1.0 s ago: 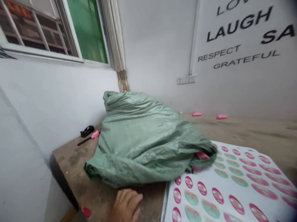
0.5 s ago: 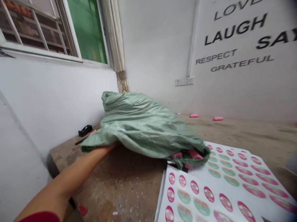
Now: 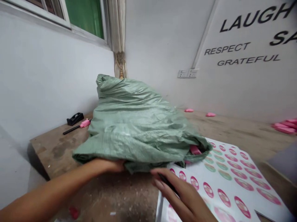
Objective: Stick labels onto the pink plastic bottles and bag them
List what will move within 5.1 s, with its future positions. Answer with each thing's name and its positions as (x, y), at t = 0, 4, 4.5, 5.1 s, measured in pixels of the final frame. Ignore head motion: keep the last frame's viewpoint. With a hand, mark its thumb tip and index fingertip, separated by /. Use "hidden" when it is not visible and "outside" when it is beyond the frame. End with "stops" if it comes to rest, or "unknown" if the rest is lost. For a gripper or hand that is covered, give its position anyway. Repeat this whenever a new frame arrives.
green woven sack: (139, 128) (138, 111) stops
black tweezers: (168, 184) hidden hidden outside
left hand: (131, 165)/(133, 158) outside unknown

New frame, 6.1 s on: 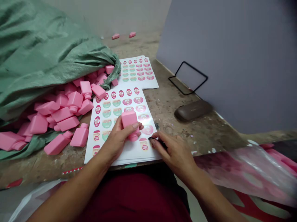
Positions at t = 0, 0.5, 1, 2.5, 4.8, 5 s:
black tweezers: (159, 142) (154, 143) (155, 143) (161, 130) (145, 140) (137, 145)
pink plastic bottle: (130, 124) (129, 125) (130, 126) (131, 130) hidden hidden
pink and cream label: (144, 144) (144, 144) (144, 144) (141, 137) hidden hidden
left hand: (138, 124)/(132, 119) (135, 123)/(132, 119) (136, 124)/(133, 120) (128, 118)/(135, 120) (63, 149)/(79, 136) (76, 141)/(90, 134)
right hand: (153, 140)/(151, 140) (150, 139)/(149, 142) (150, 139)/(149, 142) (144, 128)/(147, 133) (134, 140)/(137, 135) (130, 145)/(130, 142)

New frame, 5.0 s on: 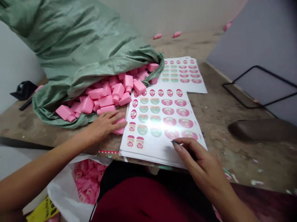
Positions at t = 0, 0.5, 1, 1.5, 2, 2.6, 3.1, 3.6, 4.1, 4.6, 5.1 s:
black tweezers: (185, 148) (156, 143) (154, 141) (154, 141) (153, 141) (153, 141) (165, 139) (173, 138) (172, 138) (169, 136) (144, 142)
pink plastic bottle: (120, 127) (127, 122) (132, 122) (133, 122) (132, 122) (132, 121) (133, 123) (147, 140) (147, 141) (126, 156) hidden
pink plastic bottle: (107, 110) (107, 110) (107, 110) (107, 110) (107, 110) (107, 110) (107, 110) (107, 110) (107, 110) (107, 110) (100, 125)
pink and cream label: (140, 142) (140, 142) (140, 142) (140, 142) (140, 142) (140, 142) (146, 144) (151, 142) (150, 140) (127, 158) hidden
left hand: (113, 127)/(126, 124) (128, 116)/(130, 115) (132, 116)/(133, 113) (134, 116)/(136, 114) (133, 116)/(136, 114) (130, 116)/(134, 113) (135, 116)/(135, 114) (139, 123)/(149, 123) (153, 135)/(149, 126) (130, 172)/(134, 145) (102, 131)/(101, 124)
right hand: (177, 145)/(173, 143) (152, 138)/(150, 140) (151, 137)/(149, 140) (151, 137)/(151, 142) (150, 136)/(150, 141) (148, 137)/(150, 140) (152, 136)/(161, 144) (157, 133)/(166, 141) (157, 132)/(165, 140) (155, 134)/(162, 132) (140, 140)/(140, 141)

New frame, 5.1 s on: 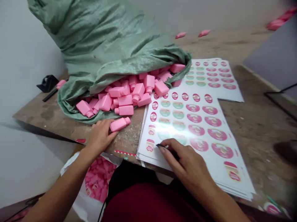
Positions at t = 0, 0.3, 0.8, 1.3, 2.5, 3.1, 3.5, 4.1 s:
black tweezers: (167, 149) (169, 150) (168, 147) (169, 146) (197, 151) (196, 150) (191, 150) (277, 173)
pink plastic bottle: (119, 125) (124, 123) (147, 127) (147, 127) (162, 147) (165, 150) (146, 162) hidden
pink and cream label: (150, 146) (150, 146) (150, 146) (150, 146) (169, 152) (169, 150) (148, 161) hidden
left hand: (119, 130)/(118, 123) (128, 117)/(128, 115) (153, 123)/(149, 118) (153, 122)/(149, 117) (156, 124)/(163, 129) (176, 150)/(166, 133) (154, 171)/(150, 145) (134, 113)/(135, 106)
right hand: (163, 147)/(161, 148) (164, 148)/(162, 147) (163, 143)/(162, 145) (163, 143)/(163, 145) (175, 144)/(186, 155) (180, 141)/(188, 151) (174, 145)/(180, 142) (265, 164)/(250, 164)

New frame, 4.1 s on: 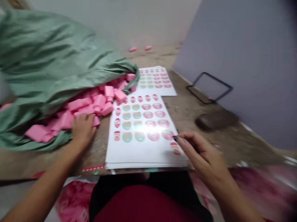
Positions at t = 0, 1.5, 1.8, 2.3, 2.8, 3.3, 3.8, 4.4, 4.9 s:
black tweezers: (187, 143) (191, 153) (189, 152) (190, 152) (191, 153) (188, 152) (189, 152) (212, 155) (202, 146)
pink plastic bottle: (93, 121) (168, 135) (168, 136) (163, 134) (163, 133) (163, 134) (164, 134) (163, 133) (169, 145)
pink and cream label: (175, 149) (175, 149) (175, 149) (175, 149) (175, 149) (175, 149) (175, 149) (184, 153) (177, 149)
left hand: (100, 124)/(101, 117) (175, 135)/(170, 127) (175, 135)/(171, 129) (166, 132)/(167, 127) (167, 132)/(167, 125) (168, 131)/(167, 126) (168, 131)/(167, 126) (167, 130)/(165, 126) (160, 127)/(169, 131)
right hand: (180, 139)/(178, 142) (186, 146)/(183, 151) (184, 147)/(182, 150) (185, 147)/(184, 151) (184, 147)/(185, 151) (180, 146)/(186, 154) (183, 146)/(185, 152) (192, 148)/(202, 159) (183, 140)/(185, 147)

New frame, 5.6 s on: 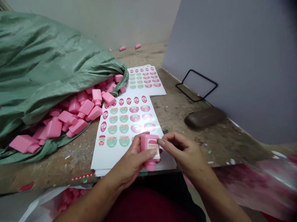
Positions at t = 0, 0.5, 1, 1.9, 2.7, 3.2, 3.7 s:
black tweezers: (174, 145) (160, 146) (134, 157) (122, 138) (121, 137) (117, 137) (129, 134)
pink plastic bottle: (150, 150) (148, 158) (62, 219) hidden hidden hidden hidden
pink and cream label: (102, 141) (102, 141) (102, 141) (102, 141) (102, 141) (102, 141) (113, 142)
left hand: (157, 149)/(152, 136) (160, 162)/(152, 143) outside/(72, 185) (109, 154)/(112, 135) (110, 154)/(112, 133) (109, 154)/(109, 129) (79, 129)/(81, 122)
right hand: (158, 140)/(162, 147) (148, 145)/(152, 132) (127, 157)/(128, 153) (117, 136)/(118, 138) (115, 136)/(118, 138) (111, 136)/(120, 140) (118, 133)/(128, 141)

